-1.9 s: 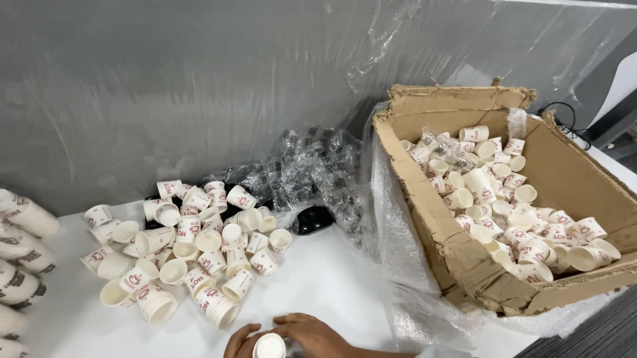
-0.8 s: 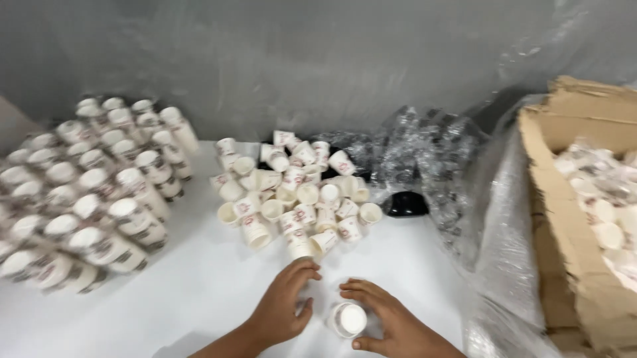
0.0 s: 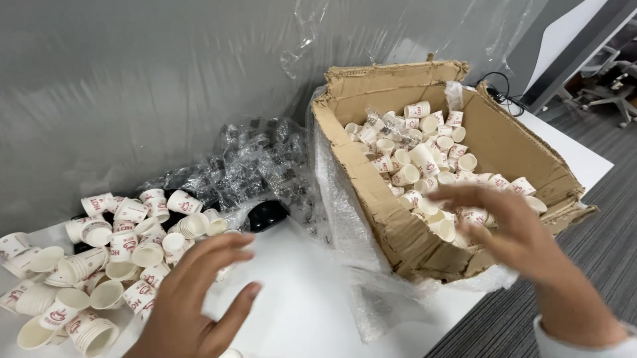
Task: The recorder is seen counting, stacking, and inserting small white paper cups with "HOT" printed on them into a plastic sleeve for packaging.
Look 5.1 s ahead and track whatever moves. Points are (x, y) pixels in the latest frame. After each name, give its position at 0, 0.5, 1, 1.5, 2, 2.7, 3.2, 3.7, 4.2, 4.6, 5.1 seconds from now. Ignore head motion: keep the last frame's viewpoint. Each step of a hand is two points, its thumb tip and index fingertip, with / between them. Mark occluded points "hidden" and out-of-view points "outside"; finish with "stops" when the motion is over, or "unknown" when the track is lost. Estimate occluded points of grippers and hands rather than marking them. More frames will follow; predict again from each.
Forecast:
tall stack of nested paper cups: (230, 355) (230, 355) (230, 355) (230, 355) (230, 355) (230, 355) (230, 355) (230, 355) (215, 357) (216, 342) (229, 337)
bunch of paper cups: (425, 165) (413, 174) (427, 194) (433, 151) (355, 100) (76, 230) (81, 250) stops
white paper cup with red print: hidden hidden hidden hidden hidden hidden outside (65, 349) outside stops
left hand: (258, 286)/(252, 260) (429, 151)/(405, 146) (419, 200)/(401, 183) (428, 176)/(422, 126) (353, 140)/(351, 66) (84, 251)/(61, 217) outside (111, 342)/(39, 331) outside outside outside
right hand: (454, 221)/(434, 201) (409, 183)/(422, 168) (415, 168)/(408, 192) (439, 133)/(423, 149) (365, 86)/(344, 93) (93, 234)/(97, 202) (130, 197)/(133, 174) (220, 270)/(209, 256) outside outside/(199, 351) outside/(212, 326)

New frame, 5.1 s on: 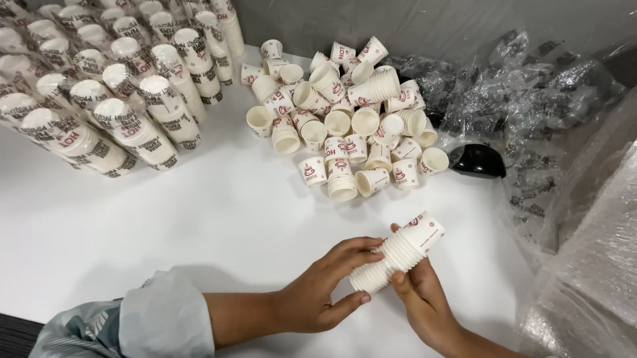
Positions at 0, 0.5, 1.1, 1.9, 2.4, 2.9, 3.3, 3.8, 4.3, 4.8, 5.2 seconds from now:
tall stack of nested paper cups: (398, 253) (403, 257) (408, 255) (407, 259) (406, 261) (405, 263) (402, 266) (397, 267) (394, 269) (391, 268) (388, 268)
left hand: (367, 299)/(383, 255) (363, 296)/(356, 249) (354, 270)/(361, 266) (357, 273)/(359, 266) (358, 273)/(357, 266) (359, 272)/(355, 266) (360, 273)/(354, 265) (361, 273)/(351, 266) (363, 275)/(351, 265) (366, 275)/(352, 262) (368, 275)/(352, 259)
right hand: (394, 272)/(401, 233) (418, 265)/(437, 236) (429, 264)/(433, 238) (424, 266)/(427, 243) (422, 270)/(425, 245) (420, 274)/(424, 249) (416, 277)/(421, 252) (411, 279)/(416, 256) (408, 280)/(413, 259) (406, 280)/(410, 259) (403, 280)/(407, 259)

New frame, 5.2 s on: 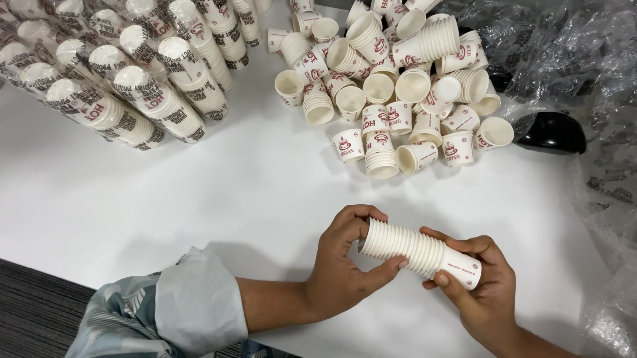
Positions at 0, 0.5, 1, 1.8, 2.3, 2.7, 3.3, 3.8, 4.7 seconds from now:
tall stack of nested paper cups: (420, 254) (418, 253) (414, 251) (414, 249) (412, 248) (412, 247) (412, 247) (411, 251) (409, 287)
left hand: (401, 264)/(384, 244) (402, 264)/(384, 243) (401, 262)/(380, 237) (406, 261)/(381, 222) (411, 265)/(376, 217) (412, 265)/(376, 212) (414, 267)/(375, 210) (416, 274)/(372, 209) (368, 273)/(379, 238)
right hand: (439, 270)/(447, 248) (437, 269)/(444, 247) (431, 269)/(440, 246) (425, 270)/(436, 245) (423, 272)/(433, 246) (444, 273)/(432, 239) (441, 271)/(430, 240) (425, 286)/(429, 242) (396, 299)/(405, 232)

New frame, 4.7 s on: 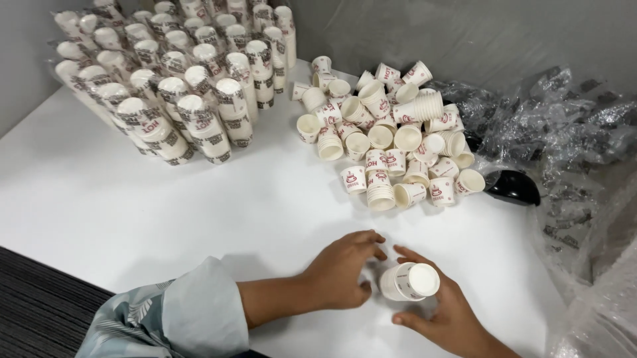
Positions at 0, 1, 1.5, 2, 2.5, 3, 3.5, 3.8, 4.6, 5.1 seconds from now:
white paper cup with red print: (353, 179) (424, 241) (447, 255) (448, 258) (440, 268) (430, 279) (418, 285) stops
white paper cup with red print: (410, 194) (410, 194) (410, 194) (410, 194) (410, 194) (410, 194) (410, 194) (410, 194) (412, 218) (440, 212)
left hand: (371, 290)/(381, 259) (419, 253)/(426, 218) (447, 285)/(462, 231) (465, 305)/(466, 241) (438, 283)/(450, 251) (421, 302)/(420, 285) (404, 304)/(403, 289) (402, 247)/(410, 224) (397, 211)/(400, 210) (401, 216)/(402, 215)
right hand: (396, 315)/(403, 254) (430, 259)/(440, 229) (466, 262)/(465, 242) (475, 272)/(471, 246) (445, 286)/(436, 244) (441, 303)/(436, 277) (429, 306)/(426, 287) (469, 243)/(464, 226) (420, 229)/(424, 206) (441, 220)/(439, 198)

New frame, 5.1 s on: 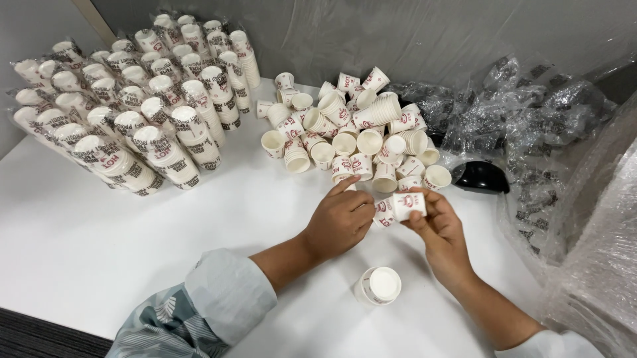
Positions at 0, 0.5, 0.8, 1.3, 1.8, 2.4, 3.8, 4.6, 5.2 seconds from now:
tall stack of nested paper cups: (378, 285) (378, 285) (378, 285) (378, 285) (378, 285) (378, 285) (390, 284) (409, 293) (449, 259)
white paper cup with red print: (409, 206) (430, 200) (426, 209) (430, 217) (414, 223) (393, 276) (390, 280) hidden hidden
white paper cup with red print: (383, 212) (376, 203) (374, 200) (370, 196) (367, 191) stops
left hand: (370, 215)/(370, 214) (361, 214)/(358, 209) (370, 229)/(374, 229) (400, 236)/(404, 211) (401, 246)/(403, 209) (379, 289)/(396, 262) (381, 315)/(412, 265) (418, 327)/(444, 262) (495, 133)/(483, 114)
right hand: (410, 213)/(407, 193) (441, 201)/(434, 176) (448, 210)/(427, 180) (430, 224)/(443, 194) (435, 239)/(440, 217) (412, 291)/(421, 260) (403, 318)/(383, 250) (388, 323)/(382, 275) (421, 283)/(423, 259)

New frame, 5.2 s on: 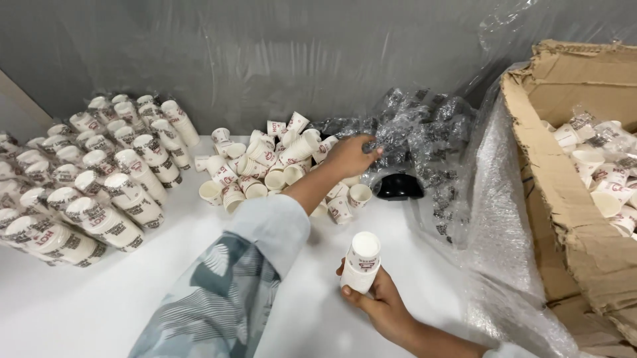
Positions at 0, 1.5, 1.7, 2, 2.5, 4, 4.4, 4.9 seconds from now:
tall stack of nested paper cups: (360, 264) (355, 283) (361, 271) (339, 292) (334, 294) (343, 258) (340, 265) (334, 270)
clear printed plastic sleeve: (383, 147) (272, 284) (282, 269) (312, 249) (309, 246) (238, 236) (240, 240) (229, 239)
left hand: (384, 151)/(375, 137) (228, 318)/(237, 281) (240, 291)/(251, 271) (276, 287)/(277, 268) (278, 288)/(276, 271) (286, 280)/(279, 246) (276, 273)/(269, 271) (280, 270)/(264, 271)
right hand: (343, 291)/(344, 269) (350, 318)/(338, 281) (359, 311)/(346, 271) (349, 342)/(322, 290) (348, 341)/(323, 296) (352, 294)/(345, 259) (353, 293)/(346, 258) (350, 295)/(342, 262)

